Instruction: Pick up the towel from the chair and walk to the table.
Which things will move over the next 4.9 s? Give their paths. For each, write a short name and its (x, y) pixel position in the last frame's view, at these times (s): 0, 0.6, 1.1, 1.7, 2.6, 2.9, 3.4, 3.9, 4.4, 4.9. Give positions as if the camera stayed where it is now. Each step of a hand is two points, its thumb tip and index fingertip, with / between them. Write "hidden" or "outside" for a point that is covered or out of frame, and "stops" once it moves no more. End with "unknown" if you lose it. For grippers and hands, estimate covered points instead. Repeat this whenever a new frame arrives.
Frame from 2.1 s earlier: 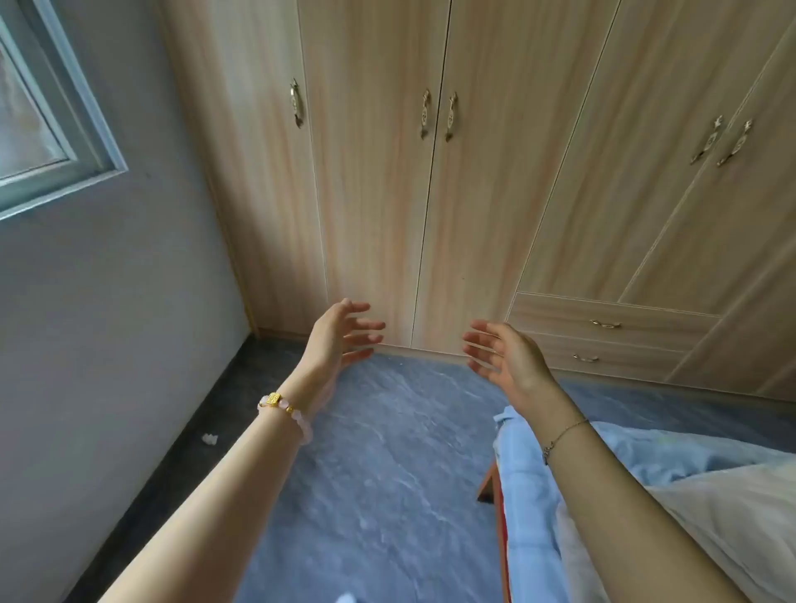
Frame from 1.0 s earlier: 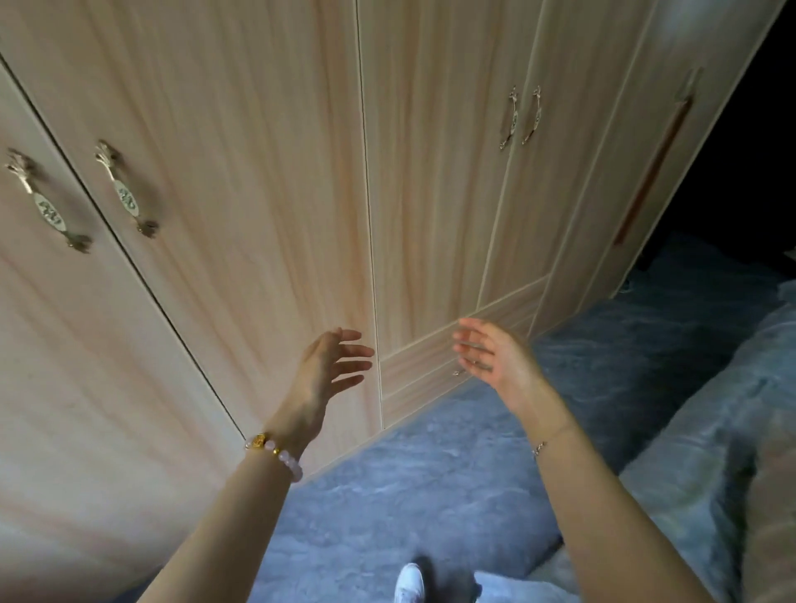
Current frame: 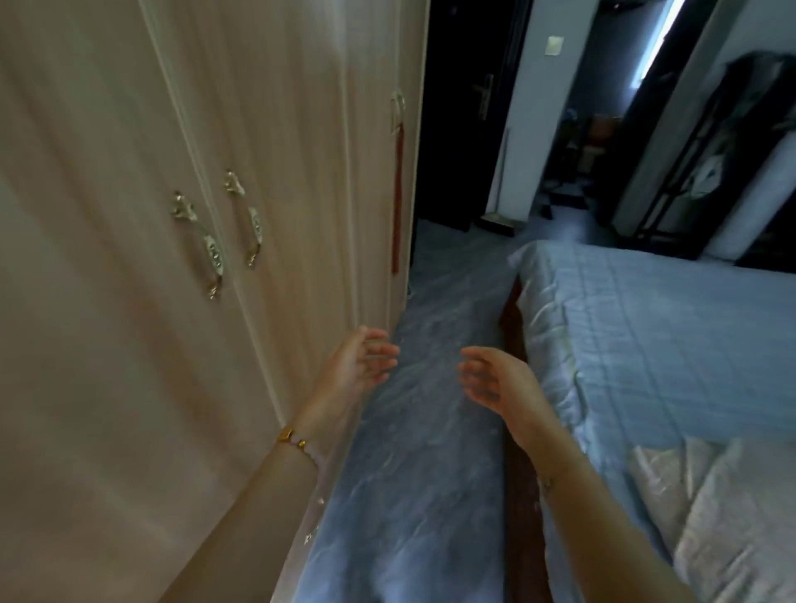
left hand: (366, 325)/(390, 336) (437, 229)/(451, 236) (467, 176)/(477, 181) (473, 142)/(482, 147) (455, 129)/(462, 133) (438, 129)/(445, 131) (400, 141)/(406, 143) (390, 163)/(394, 162) (383, 196)/(383, 194) (384, 210)/(371, 210)
right hand: (475, 351)/(460, 350) (509, 253)/(498, 249) (519, 187)/(512, 185) (512, 152)/(503, 153) (494, 126)/(486, 128) (472, 127)/(466, 130) (426, 129)/(423, 132) (403, 152)/(401, 156) (385, 191)/(381, 193) (375, 207)/(366, 202)

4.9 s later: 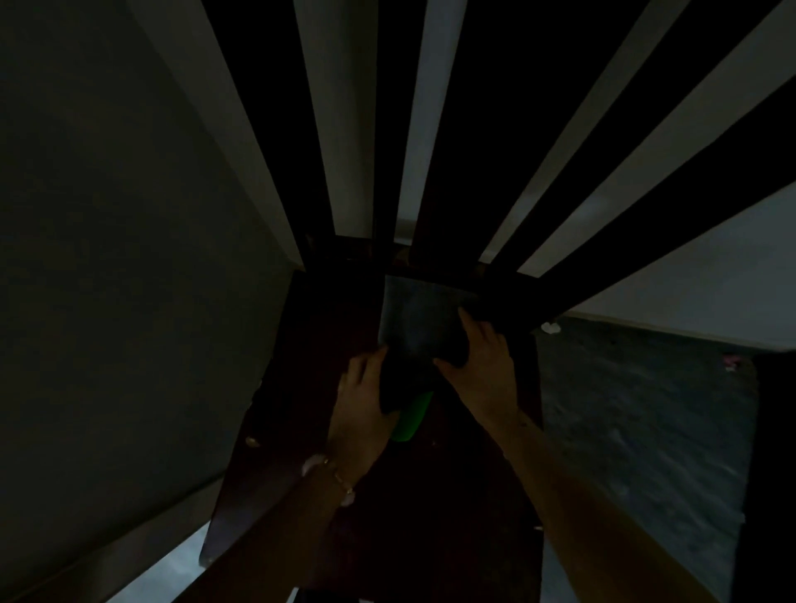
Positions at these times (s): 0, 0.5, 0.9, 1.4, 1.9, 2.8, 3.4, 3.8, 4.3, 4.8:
green and gray towel with black trim: (423, 341) (425, 357) (412, 397) hidden hidden hidden hidden hidden hidden hidden
left hand: (402, 404)/(387, 344) (386, 406)/(382, 363) (350, 477)/(352, 416) unknown
right hand: (434, 357)/(462, 308) (458, 372)/(451, 353) (453, 426)/(447, 402) unknown

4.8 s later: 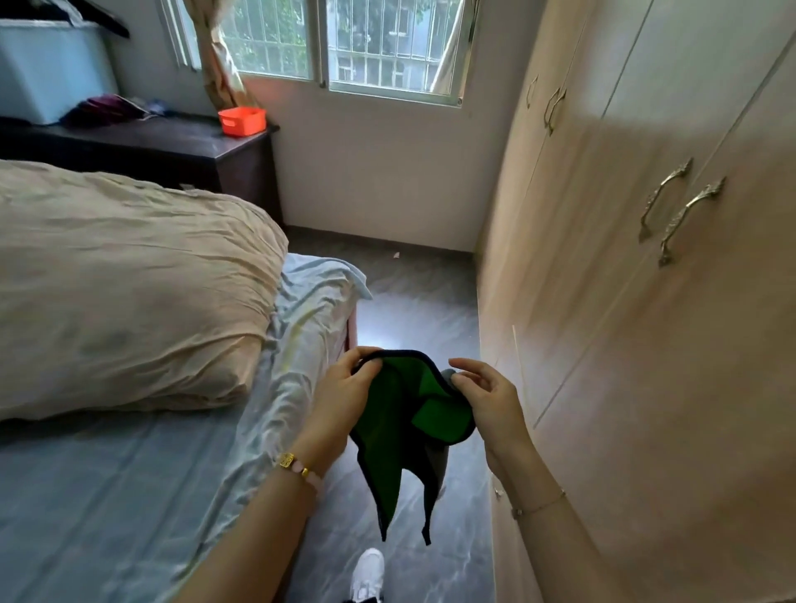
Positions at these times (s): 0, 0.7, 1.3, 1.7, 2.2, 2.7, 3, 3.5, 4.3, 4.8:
green and gray towel with black trim: (407, 419) (415, 232) (423, 172) (398, 154) (341, 133) (269, 123) (228, 117) (166, 118) (108, 97) (129, 102)
left hand: (378, 355)/(390, 349) (397, 207)/(404, 203) (406, 156)/(412, 152) (384, 139)/(387, 137) (326, 124)/(328, 120) (251, 113)/(252, 105) (212, 109)/(212, 102) (146, 110)/(146, 104) (99, 93)/(93, 83) (110, 86)/(109, 81)
right hand: (454, 371)/(446, 360) (441, 217)/(437, 211) (437, 159)/(433, 154) (408, 141)/(405, 137) (344, 122)/(340, 119) (267, 112)/(264, 108) (225, 112)/(223, 108) (163, 112)/(157, 107) (109, 89)/(104, 82) (144, 87)/(144, 88)

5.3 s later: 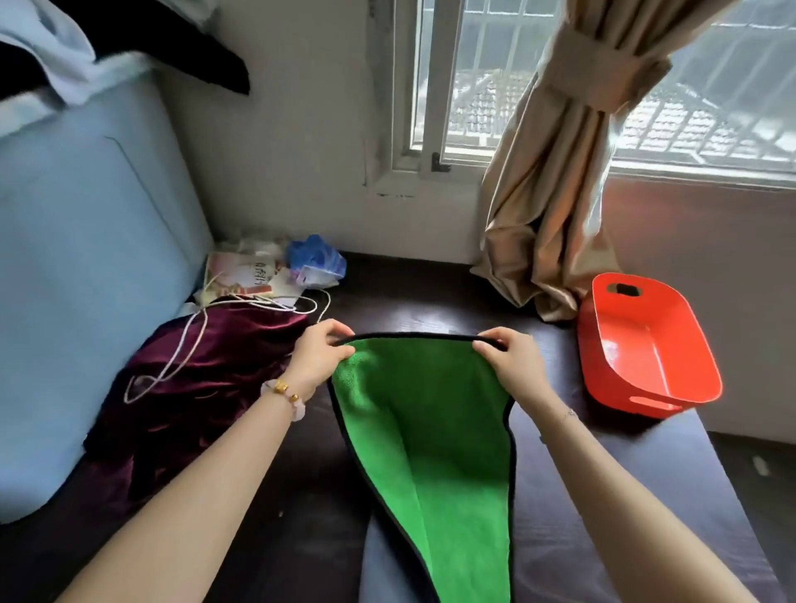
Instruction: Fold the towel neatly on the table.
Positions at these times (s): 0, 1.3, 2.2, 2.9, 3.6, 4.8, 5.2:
green and gray towel with black trim: (435, 463) (418, 434) (421, 441) (416, 447) stops
left hand: (354, 350)/(354, 337) (366, 385)/(375, 373) (338, 513)/(359, 508) (335, 499)/(350, 477) (367, 466)/(365, 447) (381, 386)/(382, 349) (377, 532)/(386, 482)
right hand: (473, 343)/(472, 340) (464, 414)/(469, 396) (445, 543)/(446, 503) (473, 521)/(475, 489) (476, 476)/(476, 459) (461, 404)/(471, 380) (456, 544)/(459, 500)

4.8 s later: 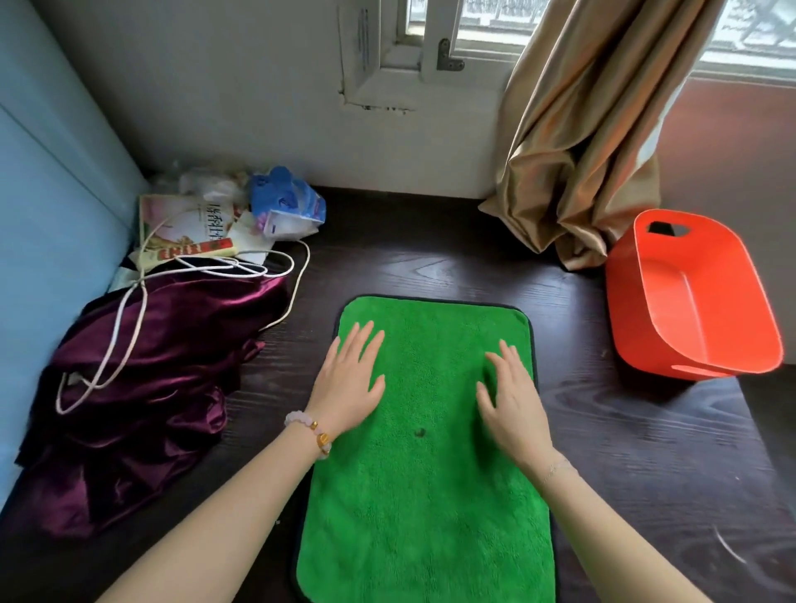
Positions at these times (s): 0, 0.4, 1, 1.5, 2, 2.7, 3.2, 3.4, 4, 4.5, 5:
green and gray towel with black trim: (429, 441) (429, 441) (429, 441) (427, 421) (425, 394) (422, 377) (416, 380) (420, 386) stops
left hand: (384, 369)/(381, 322) (394, 550)/(399, 485) outside/(360, 568) (292, 572)/(336, 542) (333, 400)/(342, 402) (342, 298)/(347, 305) (338, 301)/(338, 304) (356, 310)/(354, 294) (394, 339)/(382, 310) (416, 430)/(403, 386) (420, 505)/(406, 453)
right hand: (479, 383)/(489, 352) (483, 547)/(482, 493) outside/(488, 563) (545, 571)/(526, 538) (551, 424)/(551, 420) (535, 309)/(531, 317) (522, 307)/(529, 311) (517, 307)/(525, 299) (475, 337)/(485, 315) (461, 419)/(474, 381) (438, 502)/(446, 456)

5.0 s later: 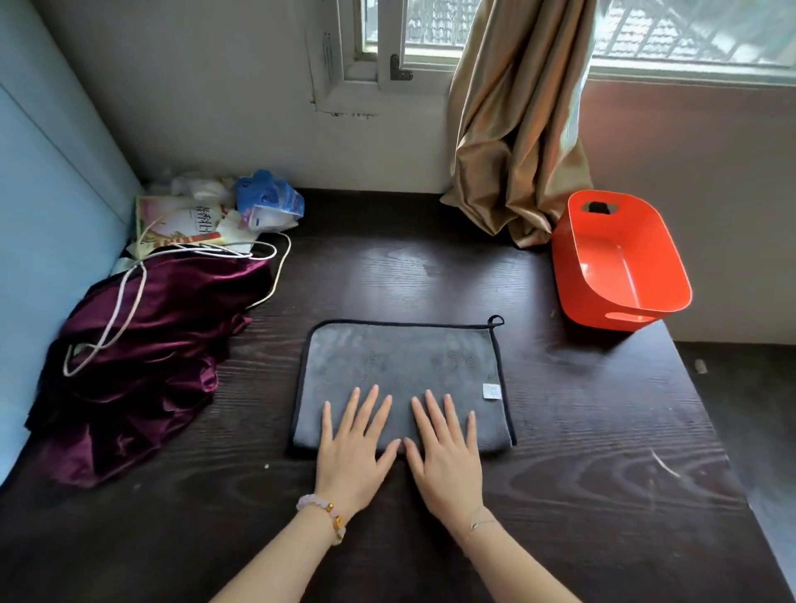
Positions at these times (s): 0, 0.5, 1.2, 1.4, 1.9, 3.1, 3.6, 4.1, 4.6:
green and gray towel with black trim: (403, 385) (403, 385) (406, 388) (409, 390) (420, 395) (401, 365) (401, 359) (402, 383) (406, 382)
left hand: (393, 444)/(381, 405) (332, 447)/(330, 409) (268, 483)/(325, 431) (316, 517)/(346, 465) (355, 417)/(360, 395) (342, 485)/(364, 460) (341, 466)/(353, 466) (340, 417)/(349, 404) (355, 331)/(350, 320)
right hand: (410, 442)/(417, 405) (480, 453)/(484, 413) (516, 475)/(492, 431) (545, 472)/(505, 410) (448, 470)/(435, 439) (447, 487)/(428, 457) (479, 495)/(436, 455) (458, 403)/(449, 393) (443, 307)/(440, 307)

